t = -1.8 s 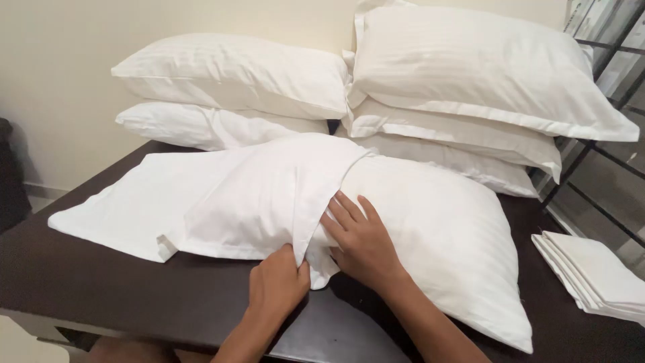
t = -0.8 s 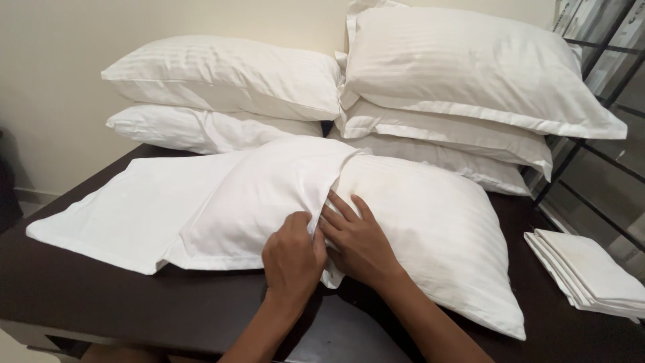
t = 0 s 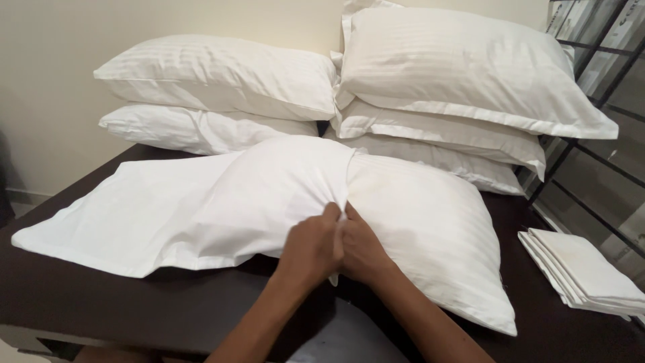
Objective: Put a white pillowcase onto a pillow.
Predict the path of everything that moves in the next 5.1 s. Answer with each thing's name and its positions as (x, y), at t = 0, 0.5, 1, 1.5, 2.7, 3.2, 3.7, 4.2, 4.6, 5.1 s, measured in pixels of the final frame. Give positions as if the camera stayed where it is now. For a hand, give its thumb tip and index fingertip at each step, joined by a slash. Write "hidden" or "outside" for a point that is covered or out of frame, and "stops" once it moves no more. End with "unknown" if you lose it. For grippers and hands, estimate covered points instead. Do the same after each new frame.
white pillowcase: (207, 207) (206, 215) (207, 214) (206, 212) (211, 211) (206, 223) (193, 211) (191, 209) stops
white striped pillow: (415, 224) (421, 226) (435, 223) (445, 227) (451, 226) (406, 243) (397, 251) (398, 256) (391, 260) (388, 264)
left hand: (337, 228)/(332, 223) (361, 241)/(351, 244) (373, 260)/(354, 264) (347, 202)/(341, 168) (344, 237)/(352, 204) (370, 193)/(342, 171) (353, 163)/(352, 154) (367, 166)/(365, 157) (371, 165)/(370, 159) (387, 175)/(392, 171)
right hand: (324, 246)/(328, 241) (335, 246)/(341, 249) (370, 217)/(367, 193) (384, 199)/(380, 181) (381, 201)/(394, 179) (375, 172)/(380, 171) (366, 175)/(376, 175) (368, 173)/(371, 179) (360, 185)/(358, 186) (346, 194)/(350, 176)

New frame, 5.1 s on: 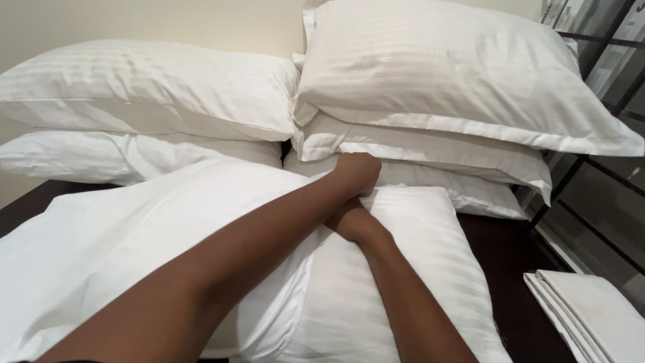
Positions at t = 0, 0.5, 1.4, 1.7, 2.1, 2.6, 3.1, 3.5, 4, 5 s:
white pillowcase: (146, 230) (134, 242) (146, 251) (164, 237) (160, 230) (169, 220) (172, 221) (168, 240) (156, 246) (151, 272)
white striped pillow: (361, 282) (356, 275) (408, 257) (406, 253) (395, 242) (399, 240) (399, 242) (404, 252) (402, 248) (384, 250)
left hand: (359, 186)/(365, 181) (332, 189)/(325, 184) (293, 288)/(287, 280) (299, 281)/(284, 278) (278, 293)/(255, 234) (264, 273)/(210, 263) (270, 273)/(269, 273) (350, 313)/(339, 310) (309, 291)/(296, 279) (322, 274)/(311, 271)
right hand: (313, 209)/(319, 189) (324, 203)/(327, 196) (325, 224)/(338, 232) (317, 320)/(303, 280) (313, 299)/(295, 248) (326, 250)/(303, 225) (335, 246)/(312, 220) (326, 252)/(312, 233) (321, 279)/(308, 236) (403, 212)/(425, 202)

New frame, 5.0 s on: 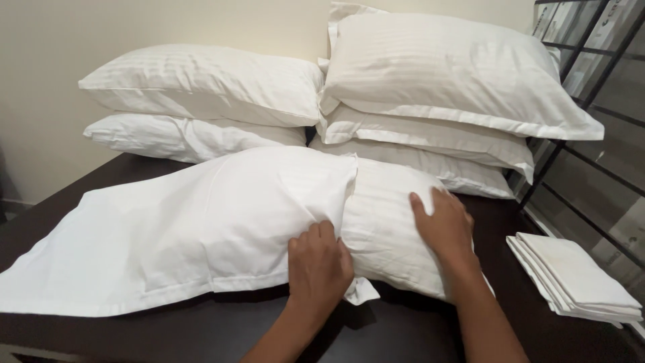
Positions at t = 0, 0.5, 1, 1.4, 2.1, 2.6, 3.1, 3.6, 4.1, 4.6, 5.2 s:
white pillowcase: (200, 232) (188, 216) (178, 219) (181, 220) (160, 222) (160, 226) (160, 218) (160, 210) (170, 212) (174, 215) (173, 225)
white striped pillow: (395, 232) (376, 230) (352, 238) (355, 242) (355, 242) (356, 255) (358, 267) (354, 266) (352, 273) (351, 282) (356, 269)
left hand: (342, 244)/(332, 240) (304, 232)/(289, 209) (297, 172)/(294, 165) (330, 185)/(323, 188) (331, 168)/(329, 165) (331, 176)/(324, 169) (326, 177)/(327, 167) (352, 167)/(341, 166) (372, 183)/(368, 176) (397, 185)/(396, 186) (366, 187)/(357, 179)
right hand: (413, 197)/(432, 190) (437, 203)/(454, 226) (359, 220)/(376, 188) (359, 217)/(376, 187) (347, 176)/(351, 182) (336, 174)/(352, 181) (337, 188)/(356, 180) (337, 184)/(340, 181) (333, 190)/(330, 183) (335, 193)/(337, 177) (338, 187)/(336, 173)

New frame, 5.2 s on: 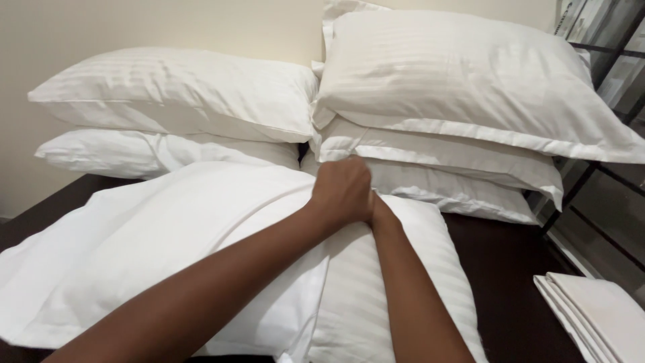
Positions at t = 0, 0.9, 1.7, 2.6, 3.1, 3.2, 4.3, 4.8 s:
white pillowcase: (161, 240) (194, 239) (191, 228) (201, 211) (190, 225) (189, 223) (179, 233) (180, 232)
white striped pillow: (355, 280) (373, 286) (395, 247) (379, 234) (381, 233) (382, 233) (376, 228) (373, 251)
left hand: (362, 199)/(354, 190) (344, 222)/(334, 205) (322, 283)/(323, 210) (306, 285)/(298, 299) (334, 298)/(321, 310) (330, 293)/(317, 297) (348, 326)/(336, 327) (330, 216)/(324, 199)
right hand: (337, 196)/(334, 181) (358, 223)/(360, 208) (337, 313)/(325, 238) (328, 254)/(315, 230) (320, 271)/(318, 243) (324, 277)/(320, 245) (331, 239)/(316, 233) (358, 232)/(356, 195)

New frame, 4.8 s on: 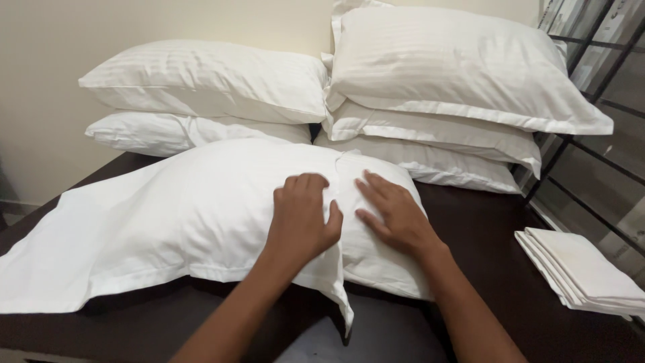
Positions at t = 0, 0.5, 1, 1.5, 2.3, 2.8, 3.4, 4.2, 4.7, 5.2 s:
white pillowcase: (186, 220) (183, 221) (177, 226) (147, 221) (130, 223) (126, 222) (150, 210) (151, 213) (162, 211) (180, 210)
white striped pillow: (371, 237) (372, 228) (365, 247) (354, 253) (349, 259) (337, 260) (319, 275) (321, 271) (322, 264) (362, 240)
left hand: (331, 203)/(324, 187) (332, 202)/(320, 171) (316, 209)/(314, 193) (325, 166)/(326, 165) (315, 180)/(320, 171) (331, 188)/(320, 185) (347, 188)/(345, 183) (308, 201)/(308, 189) (262, 241)/(271, 201) (288, 240)/(289, 191)
right hand: (357, 219)/(354, 184) (407, 188)/(403, 201) (413, 194)/(430, 197) (370, 189)/(380, 180) (332, 197)/(348, 200) (329, 207)/(330, 214) (323, 206)/(326, 206) (329, 192)/(330, 200) (344, 183)/(348, 180) (294, 331)/(296, 238)

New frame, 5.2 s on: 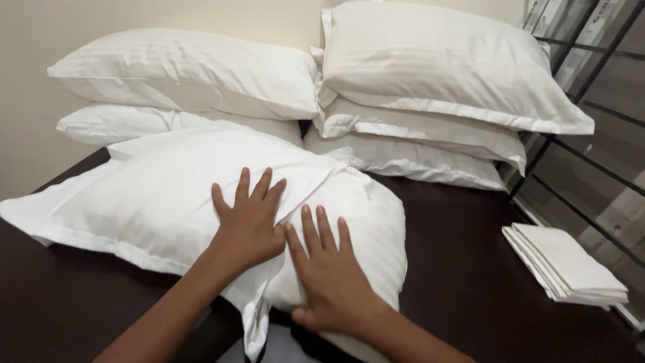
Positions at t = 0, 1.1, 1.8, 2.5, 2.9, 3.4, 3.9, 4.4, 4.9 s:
white pillowcase: (171, 197) (189, 193) (180, 203) (171, 203) (178, 202) (167, 204) (161, 202) (146, 214) (118, 203)
white striped pillow: (353, 227) (363, 212) (350, 211) (342, 213) (349, 213) (338, 231) (332, 237) (324, 249) (307, 256)
left hand: (281, 227)/(281, 179) (282, 265)/(274, 259) (309, 302)/(307, 279) (305, 303)/(305, 287) (292, 298)/(282, 281) (313, 262)/(303, 272) (307, 200)/(302, 173) (283, 212)/(285, 206) (297, 195)/(292, 177)
right hand: (286, 315)/(289, 224) (313, 232)/(298, 205) (280, 254)/(264, 227) (267, 261)/(251, 233) (297, 269)/(291, 245) (338, 179)/(344, 167) (344, 175)/(357, 172) (325, 171)/(343, 165) (303, 200)/(309, 205)

